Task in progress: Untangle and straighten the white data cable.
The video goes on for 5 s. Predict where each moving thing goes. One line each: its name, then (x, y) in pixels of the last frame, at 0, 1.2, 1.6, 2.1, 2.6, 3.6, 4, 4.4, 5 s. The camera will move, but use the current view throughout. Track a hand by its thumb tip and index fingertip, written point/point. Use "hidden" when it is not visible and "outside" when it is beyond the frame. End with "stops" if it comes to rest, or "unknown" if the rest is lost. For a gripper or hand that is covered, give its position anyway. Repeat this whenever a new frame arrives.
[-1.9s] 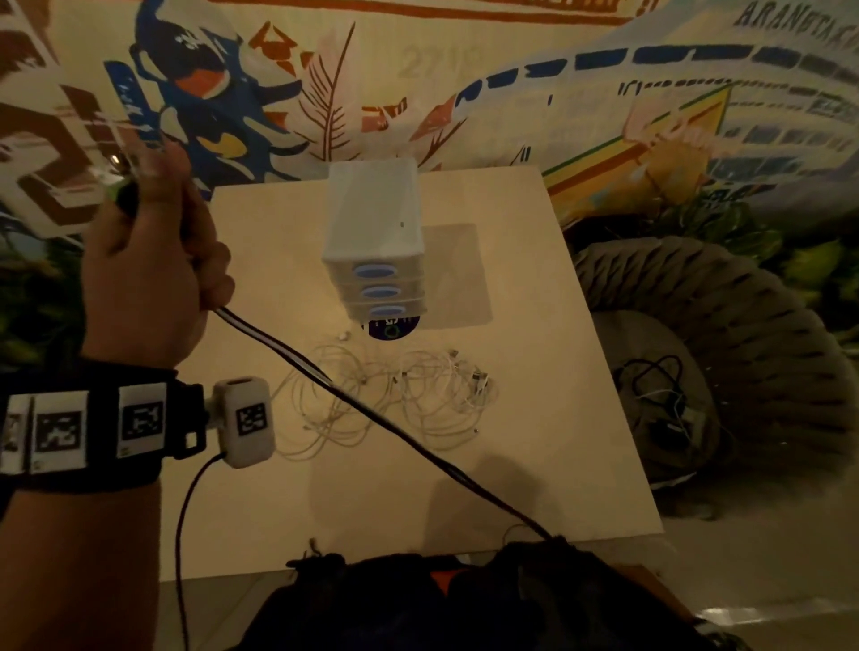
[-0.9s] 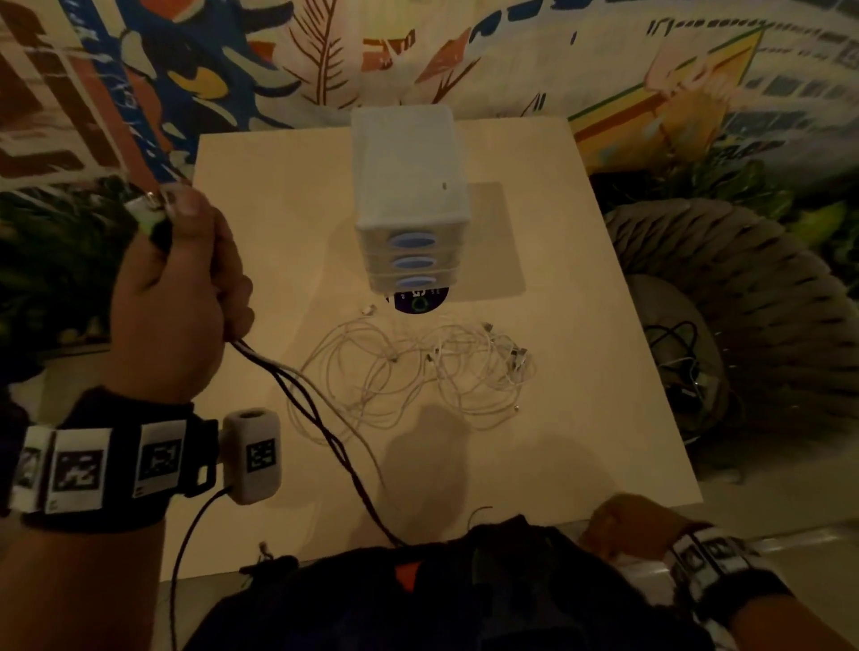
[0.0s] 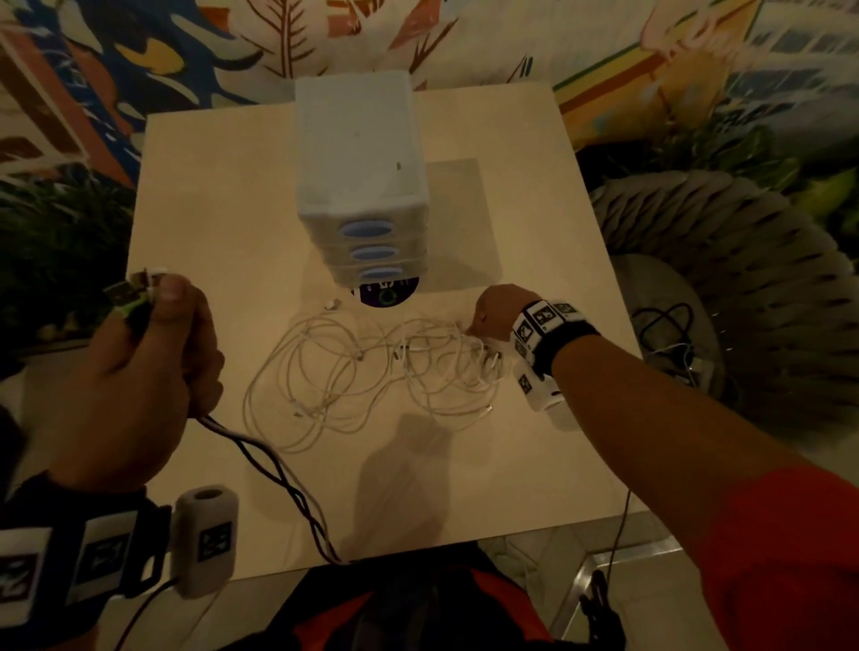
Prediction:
bundle of black and white cables: (255, 450) (364, 481) (406, 466) (382, 472) (354, 476) (343, 505) (329, 503) (337, 462) (334, 442)
white USB data cable: (450, 365) (488, 381) (488, 375) (462, 373) (472, 376) (435, 380) (421, 378) (411, 369) (414, 338)
left hand: (168, 274)/(178, 335) (431, 366)/(421, 375) (481, 390)/(465, 393) (451, 388)/(430, 402) (422, 379)/(420, 381) (411, 440)/(418, 441) (390, 424)/(381, 439) (377, 367)/(361, 369) (359, 318)/(358, 324)
right hand: (465, 330)/(486, 323) (548, 337)/(554, 330) (522, 343)/(532, 342) (481, 372)/(484, 357) (515, 355)/(517, 349) (415, 400)/(412, 403) (445, 363)/(418, 350) (441, 334)/(424, 345) (477, 342)/(464, 348)

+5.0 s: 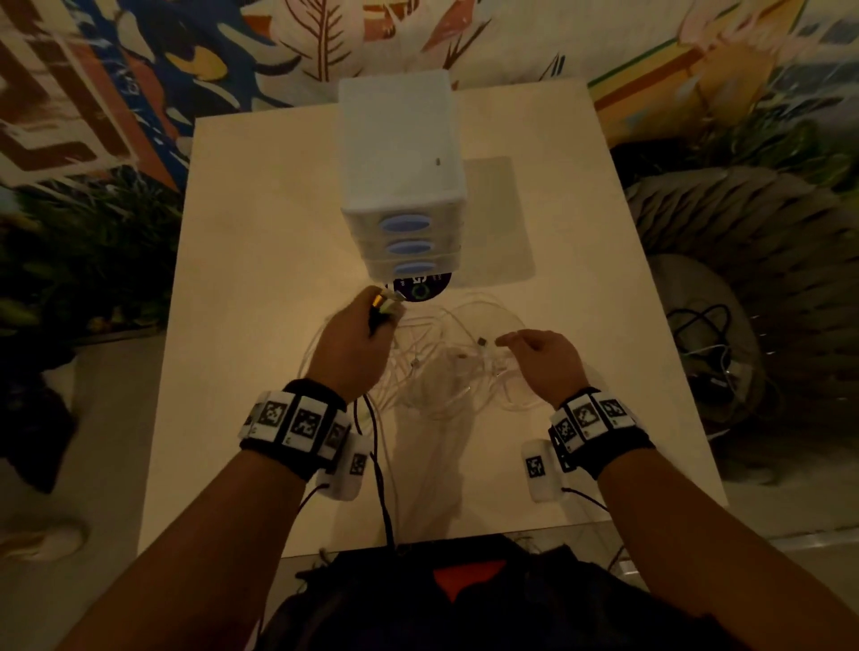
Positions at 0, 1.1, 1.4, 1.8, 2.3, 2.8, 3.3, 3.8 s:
bundle of black and white cables: (372, 427) (348, 429) (352, 435) (341, 438) (311, 476) (327, 472) (318, 475) (301, 466)
white USB data cable: (450, 329) (433, 274) (406, 319) (392, 288) (406, 318) (408, 329) (413, 352) (385, 371)
left hand: (397, 308)/(396, 314) (330, 290)/(347, 303) (337, 291)/(356, 321) (330, 299)/(349, 328) (343, 381)/(334, 390) (380, 386)/(366, 403) (366, 383)/(354, 405) (331, 381)/(320, 401)
right hand: (510, 336)/(496, 342) (470, 342)/(478, 340) (398, 404)/(405, 389) (366, 360)/(365, 354) (408, 346)/(409, 351) (397, 353)/(403, 361) (425, 344)/(432, 353) (429, 342)/(470, 280)

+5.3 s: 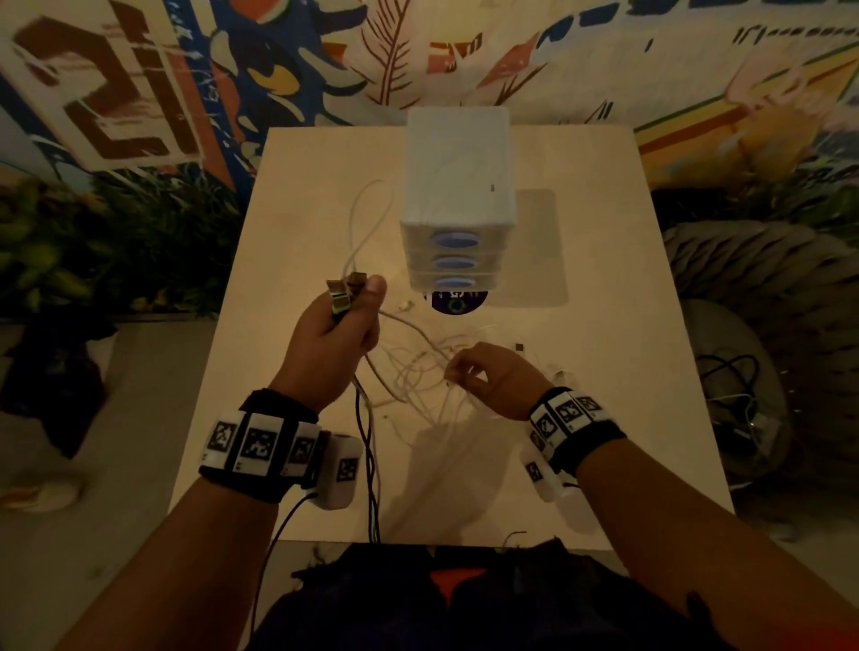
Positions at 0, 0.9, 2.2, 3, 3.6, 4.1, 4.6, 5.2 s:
bundle of black and white cables: (365, 419) (382, 449) (379, 463) (367, 459) (377, 462) (372, 432) (377, 426) (367, 427)
white USB data cable: (409, 326) (450, 330) (471, 382) (492, 301) (504, 267) (471, 275) (422, 327) (447, 278)
left hand: (375, 279)/(363, 329) (458, 361)/(447, 348) (441, 377)/(449, 328) (423, 373)/(423, 324) (450, 381)/(435, 378) (407, 313)/(415, 332) (404, 309)/(414, 320) (424, 332)/(428, 323)
right hand: (449, 374)/(449, 376) (495, 287)/(473, 295) (475, 348)/(474, 375) (533, 288)/(570, 301) (570, 227)/(588, 263) (488, 361)/(528, 349) (405, 381)/(424, 358) (458, 338)/(485, 336)

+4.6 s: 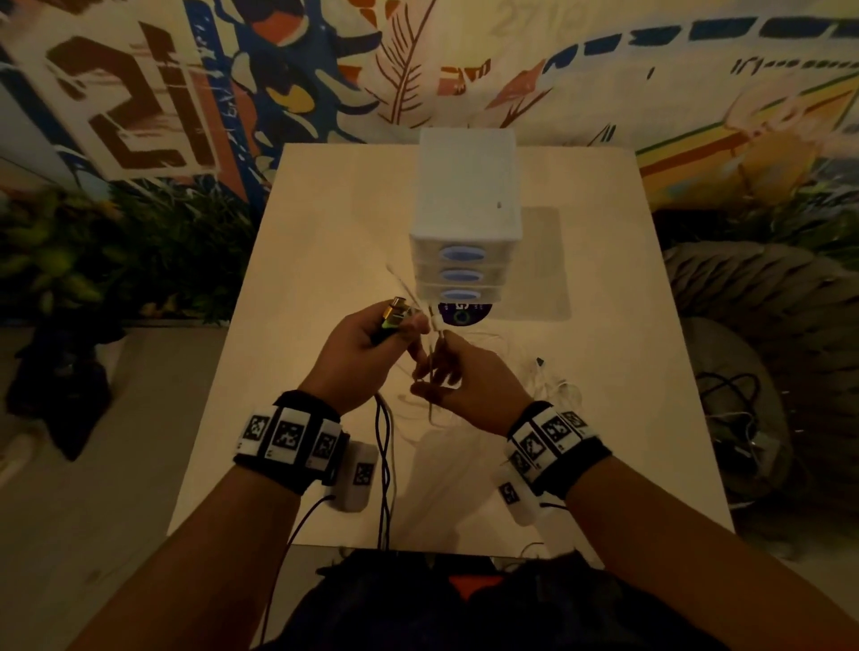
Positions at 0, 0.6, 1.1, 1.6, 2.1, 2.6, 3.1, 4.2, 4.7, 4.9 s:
bundle of black and white cables: (384, 430) (374, 431) (392, 448) (377, 485) (430, 451) (423, 407) (465, 463) (439, 422) (470, 452) (501, 475)
white USB data cable: (429, 336) (454, 289) (490, 331) (502, 376) (479, 432) (502, 356) (566, 469) (510, 456) (539, 474) (573, 507)
left hand: (413, 318)/(422, 329) (431, 341)/(435, 332) (464, 380)/(459, 378) (449, 425)/(428, 411) (483, 326)/(482, 333) (410, 271)/(418, 277) (553, 323)/(533, 294) (428, 243)/(427, 300) (527, 300)/(528, 306) (558, 324)/(521, 367)
right hand: (411, 387)/(430, 366) (464, 347)/(490, 346) (525, 326)/(531, 356) (540, 339)/(515, 362) (466, 358)/(458, 381) (559, 377)/(559, 413) (549, 333)/(542, 367) (630, 592)/(632, 607) (608, 573)/(589, 502) (560, 465)/(543, 368)

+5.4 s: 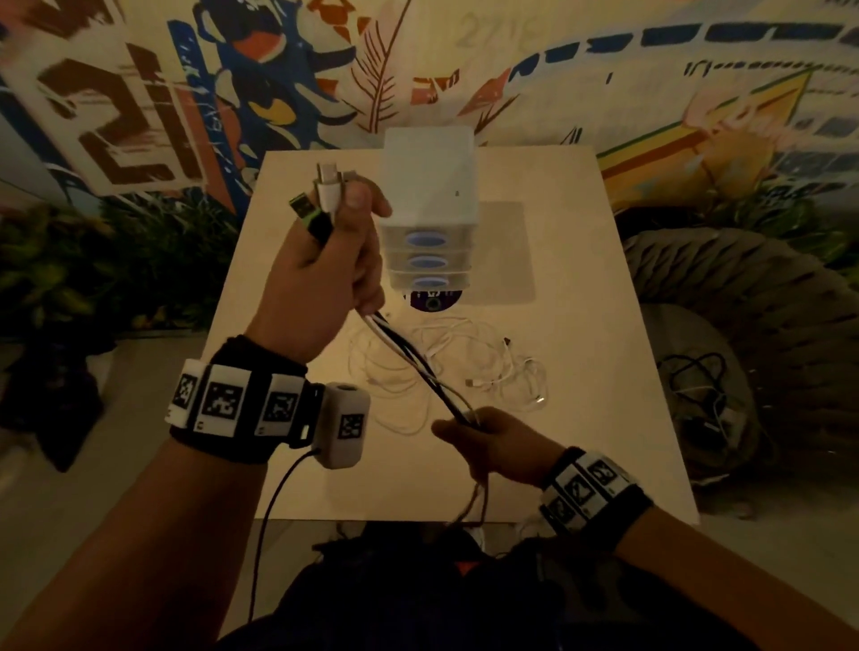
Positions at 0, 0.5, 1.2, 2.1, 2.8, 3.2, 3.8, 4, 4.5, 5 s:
bundle of black and white cables: (409, 353) (462, 396) (473, 388) (446, 347) (468, 387) (465, 387) (427, 378) (417, 377) (414, 379) (403, 395)
white USB data cable: (436, 383) (493, 430) (497, 420) (482, 433) (484, 423) (480, 425) (458, 409) (451, 411) (443, 412) (431, 426)
thin white cable: (450, 352) (450, 352) hidden hidden hidden hidden (463, 348) (459, 347) (470, 319) (477, 301)
left hand: (358, 189)/(388, 225) (452, 273)/(468, 310) (480, 291)/(487, 310) (444, 245)/(441, 270) (480, 320)/(486, 308) (488, 301)/(479, 307) (426, 280)/(403, 304) (413, 283)/(388, 305) (412, 280)/(397, 311) (395, 301)/(407, 321)
right hand: (430, 428)/(469, 452) (549, 554)/(550, 548) (438, 261)/(432, 185) (445, 350)/(460, 388) (421, 261)/(414, 228) (455, 242)/(430, 217) (497, 363)/(507, 380) (509, 355)/(514, 370) (553, 296)/(540, 302) (542, 294)/(536, 297)

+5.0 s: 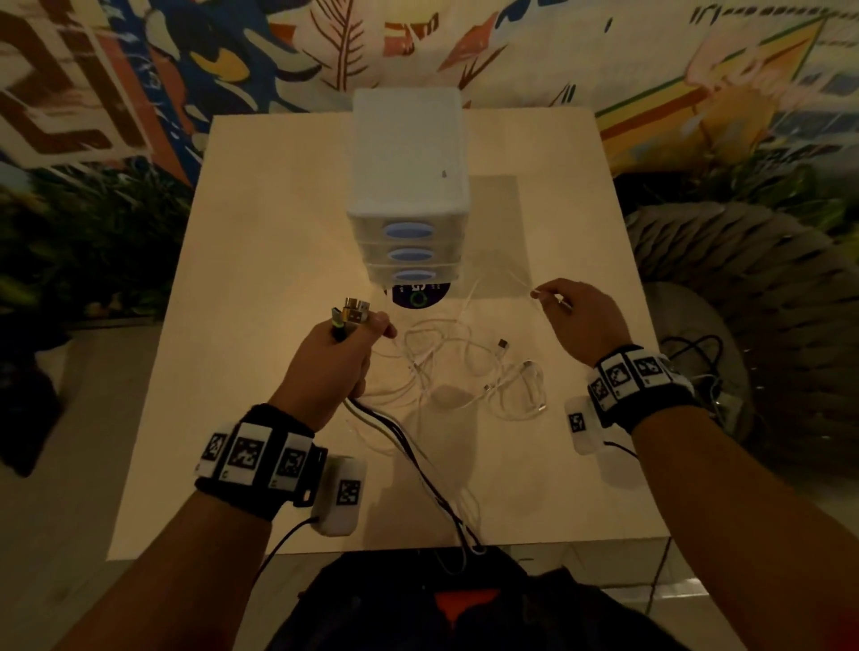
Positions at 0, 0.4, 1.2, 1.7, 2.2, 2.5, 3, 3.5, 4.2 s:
bundle of black and white cables: (389, 427) (381, 433) (388, 424) (418, 421) (411, 411) (397, 402) (406, 413) (408, 411) (416, 403)
white USB data cable: (423, 463) (412, 459) (417, 453) (437, 456) (432, 462) (424, 455) (427, 458) (428, 462) (443, 461)
thin white cable: (470, 302) (461, 300) (468, 230) (435, 210) (462, 244) (456, 210) (549, 92) (553, 198) (494, 185)
left hand: (375, 313)/(390, 337) (371, 324)/(386, 348) (380, 308)/(397, 320) (448, 295)/(450, 292) (431, 261)/(451, 278) (387, 246)/(412, 228) (441, 268)/(424, 251) (434, 247)/(440, 243) (404, 249)/(430, 232)
right hand: (544, 293)/(537, 294) (509, 293)/(513, 284) (551, 179)/(543, 207) (559, 133)/(521, 175) (414, 352)/(412, 324) (434, 258)/(425, 299) (538, 54)/(465, 170) (551, 189)/(499, 207) (499, 219)/(495, 241)

